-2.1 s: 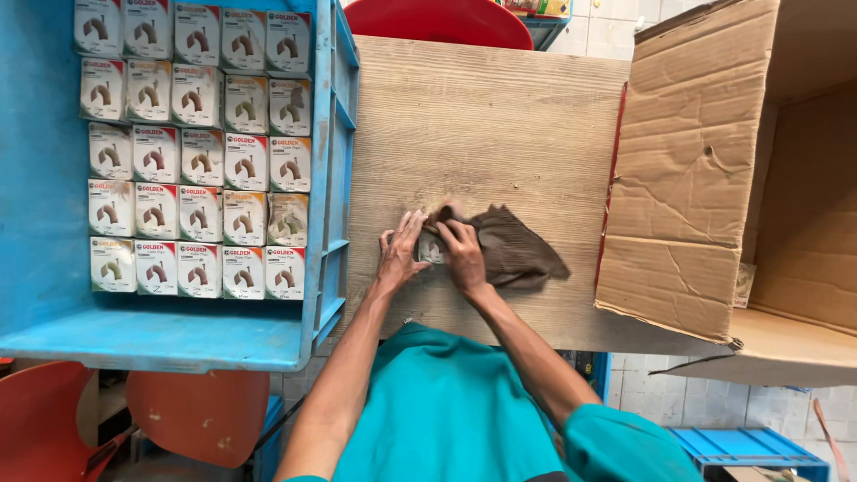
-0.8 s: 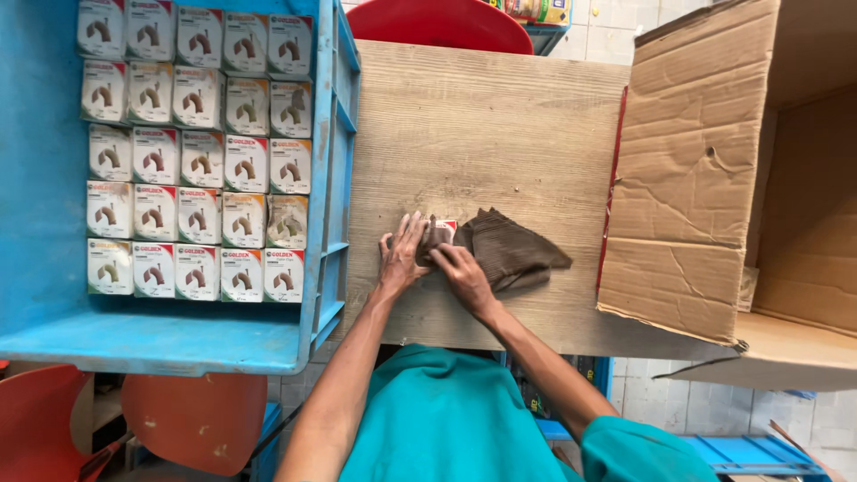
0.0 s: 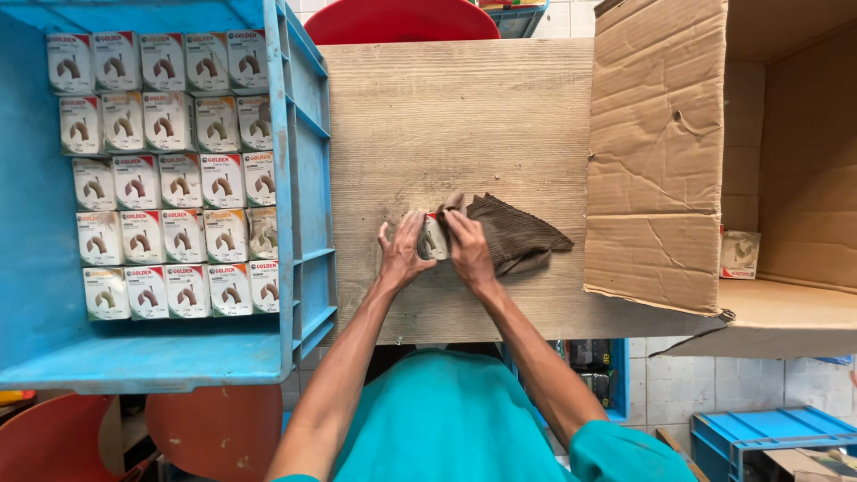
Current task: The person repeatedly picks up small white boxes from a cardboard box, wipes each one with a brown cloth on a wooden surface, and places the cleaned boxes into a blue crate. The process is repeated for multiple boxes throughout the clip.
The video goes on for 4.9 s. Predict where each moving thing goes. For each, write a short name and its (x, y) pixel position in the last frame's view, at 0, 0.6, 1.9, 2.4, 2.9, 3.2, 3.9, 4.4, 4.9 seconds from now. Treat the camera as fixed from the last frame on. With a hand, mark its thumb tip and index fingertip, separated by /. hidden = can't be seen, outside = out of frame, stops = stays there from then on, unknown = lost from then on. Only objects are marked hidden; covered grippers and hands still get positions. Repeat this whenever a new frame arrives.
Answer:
brown cloth: (512, 234) (509, 241) (494, 250) (499, 247) (525, 242) (523, 244) (511, 242) (484, 248) (484, 248)
small white box with red corner: (434, 236) (431, 234) (423, 244) (420, 249) (423, 247) (433, 240) (424, 232) (454, 232) (420, 227)
left hand: (433, 264)/(423, 214) (430, 264)/(420, 213) (410, 271)/(401, 227) (415, 278)/(402, 227) (426, 280)/(408, 219) (434, 273)/(433, 217) (426, 260)/(416, 209) (446, 267)/(443, 203) (414, 269)/(406, 193)
right hand: (451, 231)/(444, 213) (449, 249)/(440, 234) (427, 275)/(409, 262) (445, 251)/(430, 234) (476, 244)/(478, 224) (475, 248)/(468, 234) (457, 266)/(444, 253) (455, 240)/(465, 196) (441, 237)/(441, 180)

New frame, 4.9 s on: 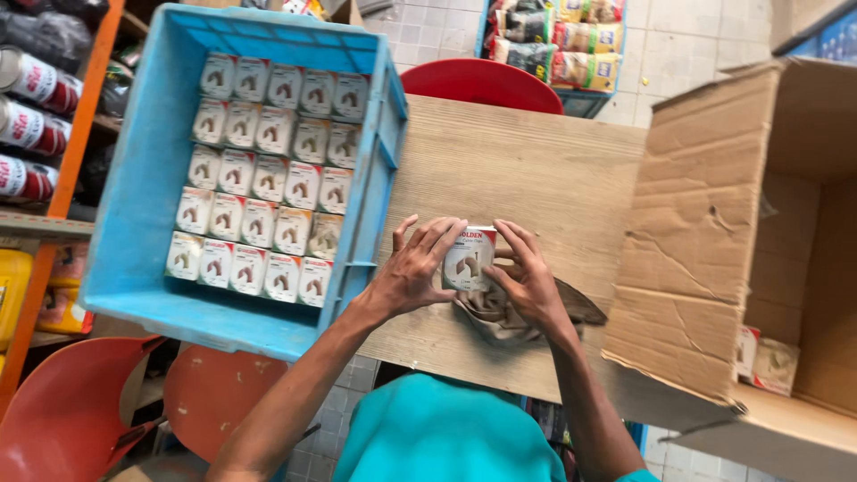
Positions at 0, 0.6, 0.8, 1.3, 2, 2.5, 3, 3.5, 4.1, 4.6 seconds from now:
small white box with red corner: (469, 257) (303, 162) (311, 143) stops
small white box with red corner: hidden hidden hidden hidden hidden hidden hidden (705, 282) (716, 287) outside
left hand: (455, 293)/(464, 224) (296, 192)/(291, 131) (306, 173)/(304, 115) (302, 160)/(296, 121) (292, 166)/(285, 125) (541, 247)/(560, 225) (797, 310)/(850, 302) (676, 281)/(704, 255) (725, 265)/(748, 256) (845, 277)/outside
right hand: (486, 270)/(496, 220) (310, 192)/(298, 127) (322, 169)/(312, 112) (320, 168)/(318, 111) (306, 174)/(322, 129) (561, 285)/(582, 250) (854, 353)/outside (720, 307)/(732, 299) (714, 300)/(711, 298) outside

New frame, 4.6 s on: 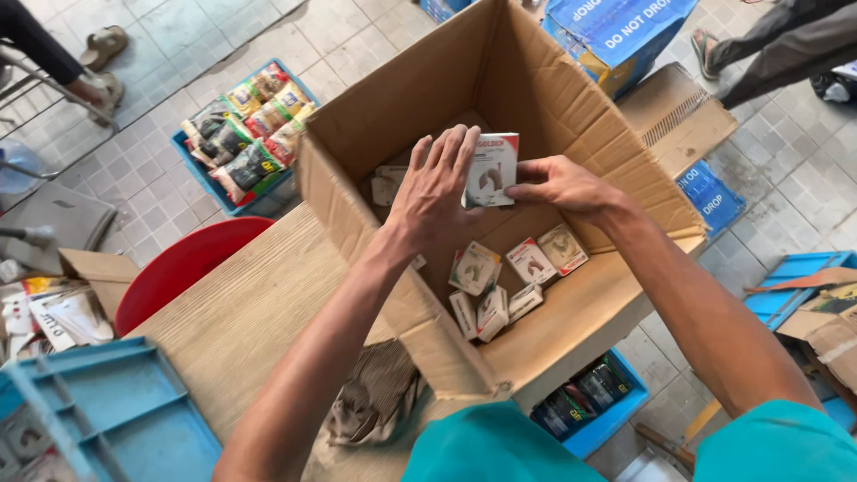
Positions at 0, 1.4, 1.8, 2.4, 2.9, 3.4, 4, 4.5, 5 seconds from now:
brown cloth: (372, 395) (370, 386) (359, 397) (356, 401) (371, 389) (364, 390) (388, 374) (380, 382) (380, 386)
small white box with red corner: (491, 170) (312, 430) (315, 432) (319, 416) (320, 420) (318, 419) (329, 411) (327, 420) (331, 410)
left hand: (476, 216)/(476, 128) (327, 453)/(284, 422) (330, 448)/(293, 420) (333, 444)/(297, 414) (334, 443)/(299, 410) (332, 446)/(296, 413) (346, 436)/(309, 394) (347, 428)/(310, 401) (349, 420)/(314, 392)
right hand: (501, 194)/(492, 177) (328, 423)/(319, 408) (322, 442)/(309, 436) (322, 452)/(310, 453) (333, 426)/(321, 422) (317, 440)/(304, 438) (361, 396)/(348, 386) (340, 420)/(320, 408) (347, 419)/(330, 410)

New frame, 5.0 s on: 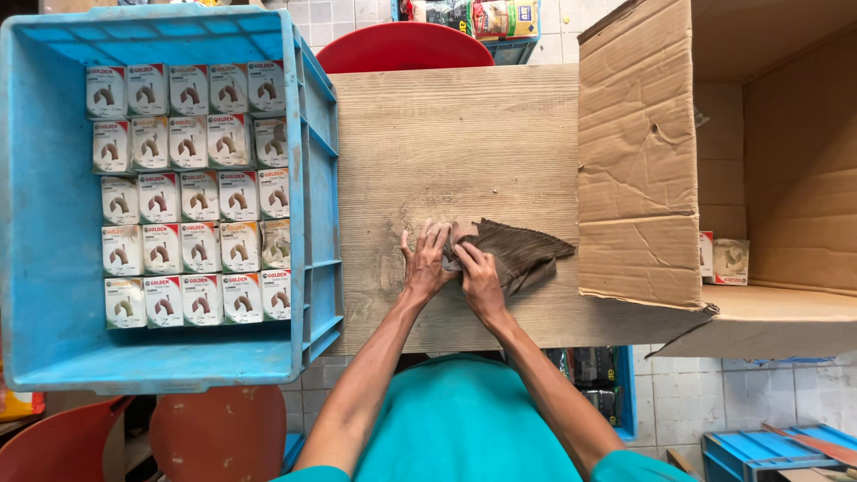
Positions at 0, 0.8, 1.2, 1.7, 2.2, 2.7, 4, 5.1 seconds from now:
brown cloth: (516, 256) (514, 258) (513, 255) (508, 256) (516, 257) (533, 259) (521, 255) (518, 256)
small white box with red corner: (449, 250) (435, 259) (436, 261) (441, 256) (441, 256) (442, 259) (454, 251) (437, 263)
left hand: (456, 268)/(449, 226) (432, 284)/(424, 237) (437, 287)/(430, 237) (435, 281)/(429, 242) (432, 284)/(429, 237) (443, 286)/(438, 235) (462, 275)/(455, 229) (437, 289)/(425, 240)
right hand: (464, 265)/(456, 248) (450, 269)/(443, 252) (452, 256)/(444, 242) (436, 275)/(426, 263) (450, 277)/(438, 270) (488, 266)/(484, 252) (467, 258)/(462, 240) (441, 260)/(433, 245)

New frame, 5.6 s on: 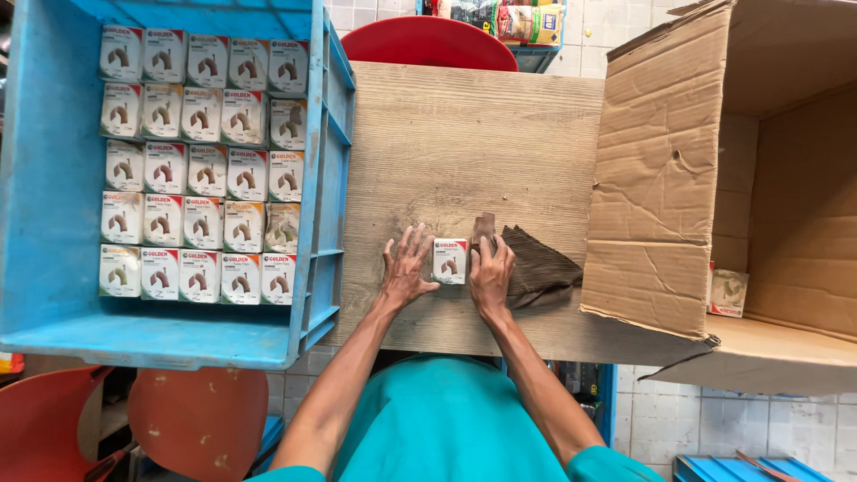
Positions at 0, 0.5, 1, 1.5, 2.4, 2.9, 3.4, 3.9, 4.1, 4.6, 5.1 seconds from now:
brown cloth: (530, 264) (512, 264) stops
small white box with red corner: (450, 261) (431, 231) (238, 153) (279, 115) stops
small white box with yellow corner: hidden hidden hidden hidden hidden hidden (694, 256) (617, 253) (623, 256) (773, 221) (757, 189)
left hand: (435, 287)/(431, 237) (429, 264)/(398, 208) (248, 194)/(190, 126) (275, 146)/(261, 107) (249, 113)/(235, 71) (614, 239)/(654, 211) (720, 243)/(746, 230) (614, 239)/(631, 232) (625, 247)/(639, 234) (739, 242)/(811, 189) (694, 230)/(798, 122)
right hand: (475, 251)/(482, 238) (433, 277)/(452, 200) (263, 187)/(245, 111) (286, 124)/(297, 97) (278, 139)/(281, 84) (595, 248)/(630, 210) (790, 265)/(822, 230) (647, 259)/(651, 261) (637, 248)/(641, 250) (792, 204)/(775, 204) (777, 179)/(781, 142)

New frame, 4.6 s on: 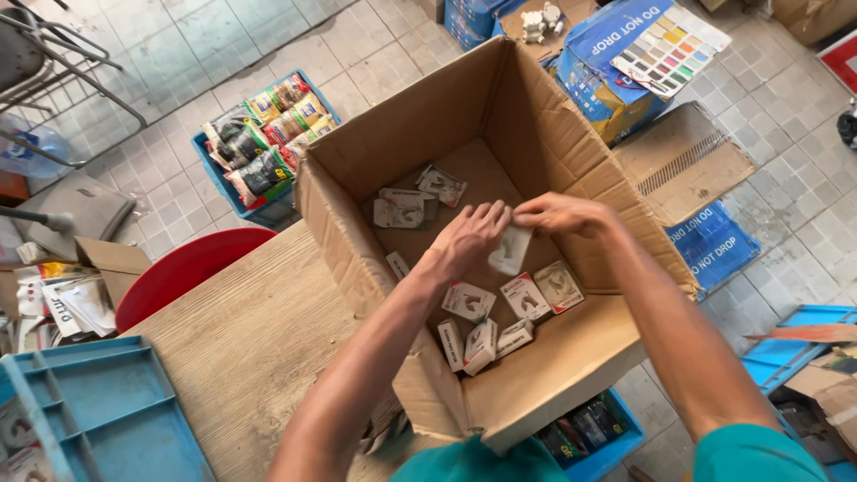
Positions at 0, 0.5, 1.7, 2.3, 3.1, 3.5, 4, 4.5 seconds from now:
brown cloth: (384, 428) (384, 428) (352, 409) (347, 410) (345, 409) (347, 410) (354, 405) (366, 395)
small white box with yellow corner: (509, 246) (373, 334) (313, 441) (310, 443) (311, 442) (309, 443) (311, 439) (313, 436)
left hand: (498, 280)/(506, 211) (370, 382)/(334, 291) (320, 470)/(293, 429) (316, 471)/(287, 429) stops
right hand: (513, 223)/(508, 224) (389, 308)/(382, 267) (302, 447)/(288, 431) (311, 451)/(298, 444) (304, 441)/(294, 436) (305, 439)/(299, 435) (310, 425)/(307, 420) (330, 403)/(331, 390)

